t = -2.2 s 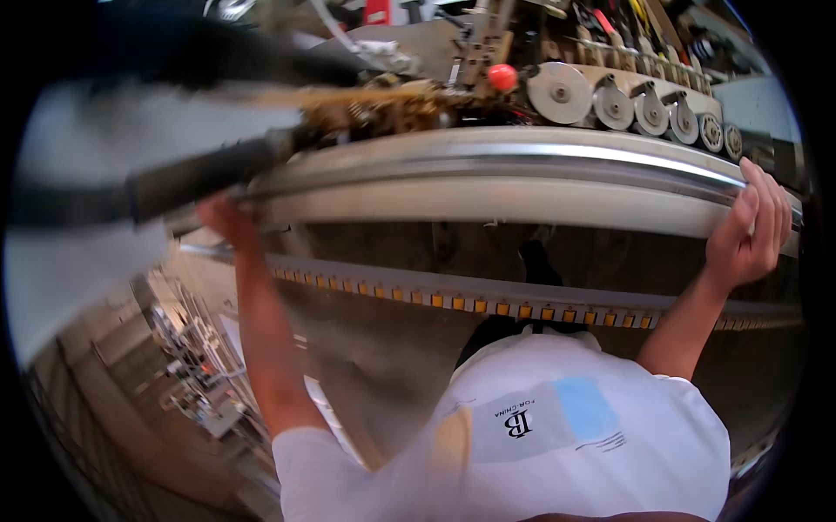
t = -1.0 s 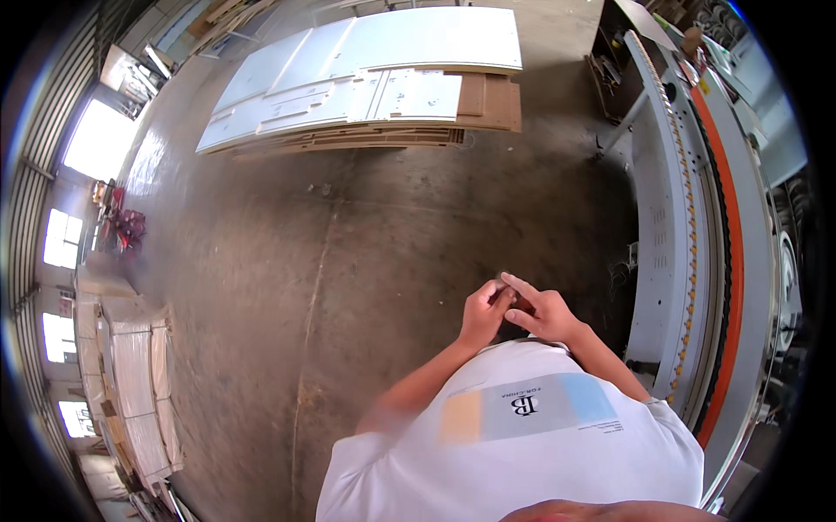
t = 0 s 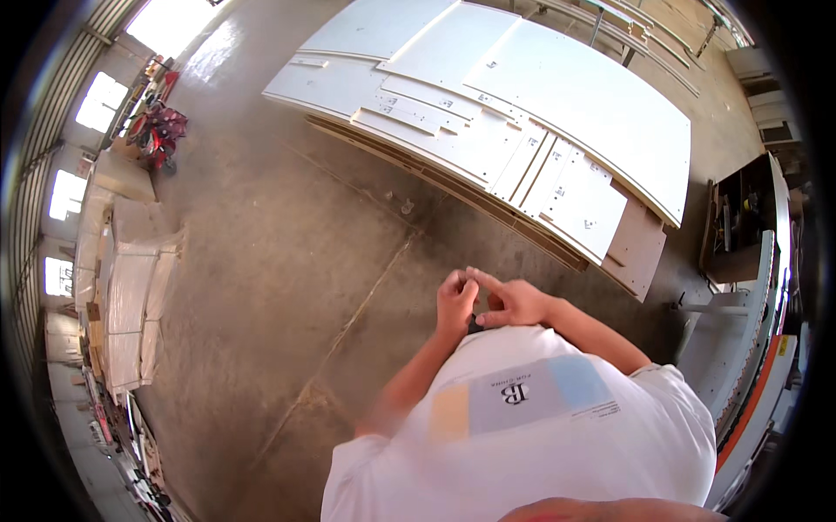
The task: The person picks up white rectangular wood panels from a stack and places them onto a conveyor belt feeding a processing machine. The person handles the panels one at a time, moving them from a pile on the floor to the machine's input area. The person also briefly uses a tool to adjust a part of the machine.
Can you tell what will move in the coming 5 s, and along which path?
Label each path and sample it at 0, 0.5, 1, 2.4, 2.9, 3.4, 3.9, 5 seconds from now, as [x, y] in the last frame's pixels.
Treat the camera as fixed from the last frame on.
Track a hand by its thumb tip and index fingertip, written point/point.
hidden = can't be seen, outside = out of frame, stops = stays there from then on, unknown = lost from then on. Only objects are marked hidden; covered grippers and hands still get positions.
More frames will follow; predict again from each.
long white wood strip: [444, 86] [444, 86] [444, 86] [515, 56] [546, 82] stops
short white wood strip: [308, 63] [308, 63] [308, 63] [319, 71] [393, 68] [524, 72] stops
white drilled wood strip: [547, 176] [547, 176] [547, 176] [547, 176] [557, 183] [565, 189] [577, 166] [578, 86]
left hand: [473, 280]/[475, 285] [442, 218]/[442, 223] [399, 203]/[399, 209] [320, 96]/[313, 93] [372, 107]/[371, 107] [507, 95]/[498, 80] [454, 179]/[454, 180] [402, 150]/[394, 158]
right hand: [483, 322]/[476, 270] [485, 168]/[489, 165] [504, 130]/[509, 115] [508, 126]/[524, 136] [555, 123]/[572, 132] [540, 223]/[554, 239] [560, 210]/[560, 214] [430, 165]/[441, 148]

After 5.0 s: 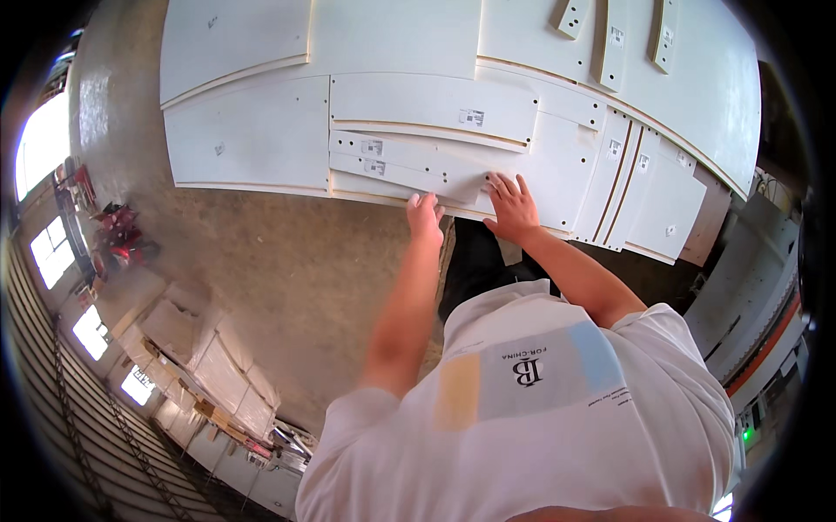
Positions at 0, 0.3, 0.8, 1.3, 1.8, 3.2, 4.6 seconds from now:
narrow white grooved panel: [434, 108] [434, 108] [434, 108] [434, 108] [434, 108] [497, 146] [491, 182]
long white grooved panel: [248, 134] [248, 134] [248, 134] [248, 134] [248, 134] [285, 172] [444, 120]
pair of white wood strips: [411, 167] [411, 170] [485, 150] [653, 34] [649, 50] stops
left hand: [431, 195]/[418, 193] [420, 194]/[423, 191] [474, 207]/[478, 209] [498, 237]/[498, 236] [425, 207]/[425, 210] [363, 229]/[357, 227] [465, 203]/[467, 211]
right hand: [489, 222]/[489, 182] [454, 207]/[448, 169] [532, 217]/[540, 183] [630, 56]/[672, 57] [506, 154]/[503, 96] [566, 224]/[575, 183] [557, 198]/[578, 188]

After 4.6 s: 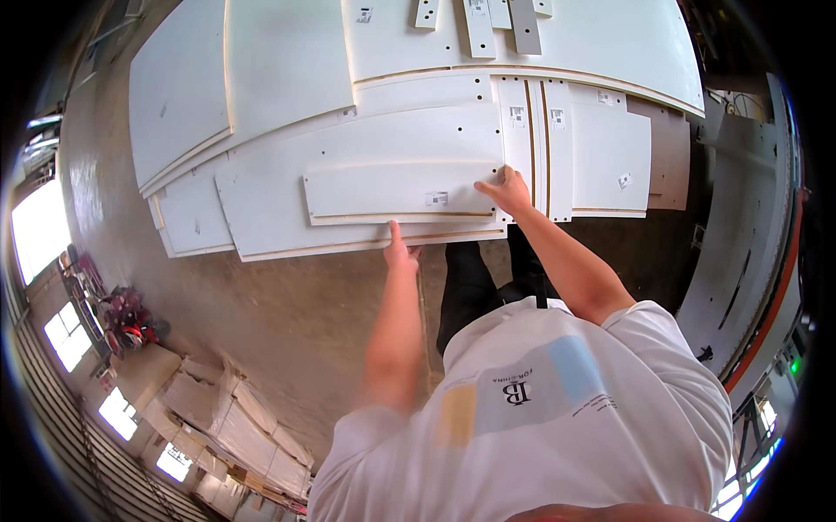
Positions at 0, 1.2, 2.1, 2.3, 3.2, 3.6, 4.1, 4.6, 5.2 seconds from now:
wide white panel with drilled holes: [196, 215] [196, 215] [196, 215] [196, 215] [196, 215] [196, 215] [196, 215] [201, 230] [287, 225]
narrow white grooved panel: [402, 192] [448, 203] [560, 185] [559, 187] [615, 72] [608, 33] stops
long white grooved panel: [353, 150] [409, 147] [452, 161] [458, 168] [476, 161] stops
left hand: [393, 221]/[404, 229] [428, 244]/[451, 236] [442, 226]/[445, 231] [441, 228]/[445, 233] [458, 236]/[462, 240] [426, 235]/[432, 238] [266, 247]/[270, 251] [253, 254]/[252, 257] [397, 245]/[403, 241]
right hand: [477, 187]/[504, 171] [537, 189]/[551, 183] [627, 187]/[635, 184] [620, 188]/[642, 163] [607, 84]/[638, 74] [546, 117]/[547, 106] [503, 221]/[513, 221] [451, 218]/[458, 215] [394, 173]/[399, 183]

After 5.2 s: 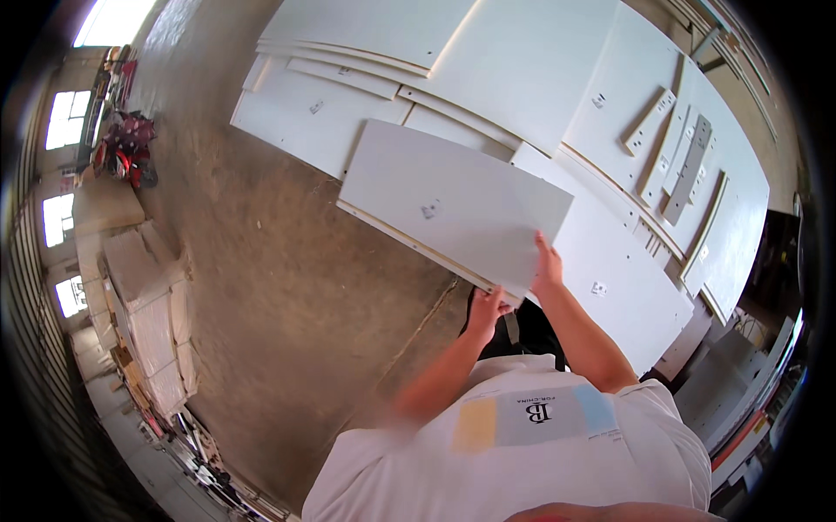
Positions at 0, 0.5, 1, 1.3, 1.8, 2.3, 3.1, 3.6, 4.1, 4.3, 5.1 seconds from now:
wide white panel with drilled holes: [451, 205] [584, 274] [620, 321] [623, 333] [666, 426] [692, 444] [754, 400] [757, 381] [728, 354] [741, 344] [763, 361]
left hand: [499, 285]/[498, 283] [498, 320]/[497, 317] [524, 303]/[518, 299] [518, 287]/[520, 294] [646, 296]/[646, 306] [684, 369]/[678, 369] [751, 374]/[747, 370] [765, 377]/[762, 374] [770, 340]/[766, 340] [779, 332]/[776, 332] [784, 345]/[778, 346]
right hand: [541, 232]/[531, 239] [644, 313]/[639, 323] [659, 359]/[645, 365] [660, 379]/[649, 380] [671, 445]/[675, 421] [672, 468]/[671, 452] [722, 440]/[717, 438] [721, 432]/[717, 429] [728, 398]/[724, 392] [743, 374]/[740, 367] [767, 339]/[764, 334]

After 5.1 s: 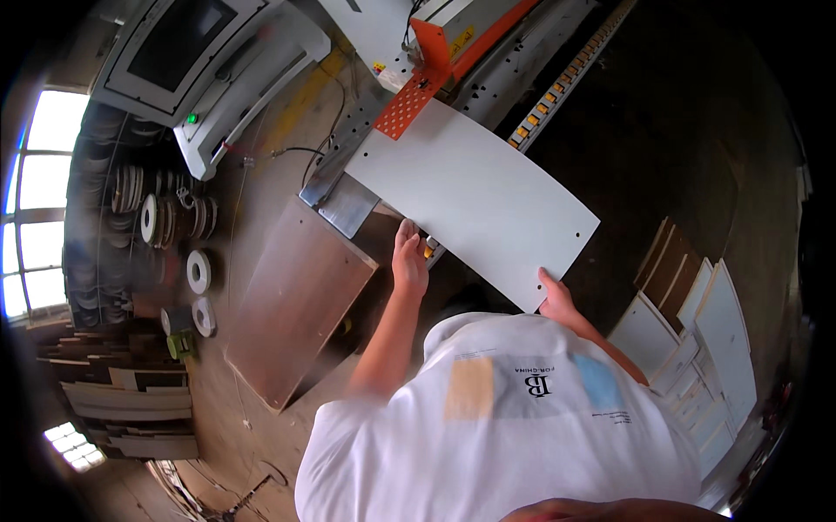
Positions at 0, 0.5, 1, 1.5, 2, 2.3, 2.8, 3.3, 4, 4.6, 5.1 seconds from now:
wide white panel with drilled holes: [473, 196] [505, 156] [626, 46] stops
narrow white grooved panel: [666, 377] [666, 377] [666, 377] [666, 377] [666, 377] [670, 372] [649, 349] [588, 244] [485, 181] [494, 155] [528, 114]
left hand: [415, 237]/[407, 220] [445, 190]/[443, 175] [429, 202]/[429, 208] [425, 191]/[418, 182] [516, 307]/[518, 296] [505, 313]/[506, 310] [545, 324]/[540, 317] [572, 243]/[568, 236] [443, 171]/[444, 169] [474, 154]/[441, 146] [353, 70]/[349, 64]
right hand: [542, 269]/[531, 268] [575, 223]/[569, 223] [576, 325]/[567, 327] [561, 366]/[560, 369] [629, 382]/[644, 395] [627, 392]/[650, 398] [614, 375]/[638, 374] [589, 316]/[613, 278] [558, 247]/[556, 247] [564, 205]/[560, 208] [602, 190]/[597, 191]

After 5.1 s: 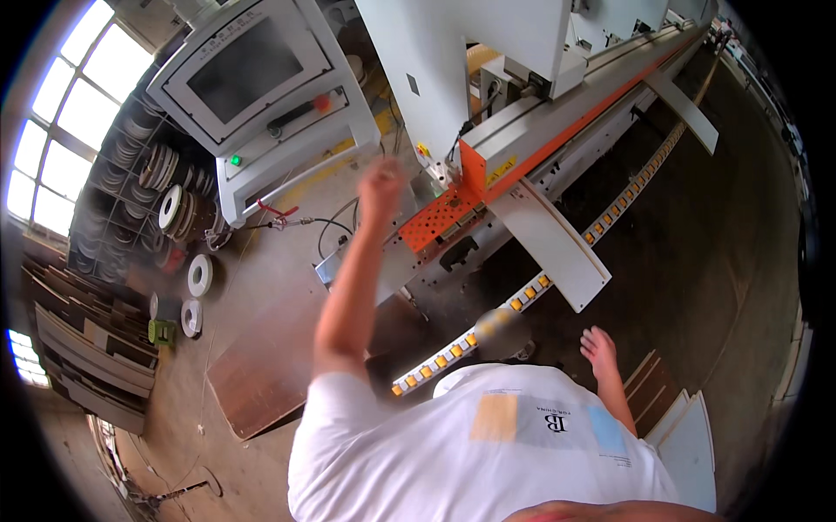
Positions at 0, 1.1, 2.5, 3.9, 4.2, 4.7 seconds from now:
long white grooved panel: [692, 450] [692, 450] [692, 450] [694, 468] [686, 466] [680, 484]
left hand: [399, 172]/[397, 163] [481, 240]/[490, 228] [599, 440]/[598, 437] [648, 423]/[644, 417] [636, 408]/[630, 407] [631, 421]/[626, 419]
right hand: [596, 329]/[592, 327] [562, 390]/[560, 389] [486, 491]/[477, 488] [496, 510]/[488, 507] [497, 511]/[492, 507] [506, 503]/[501, 499]

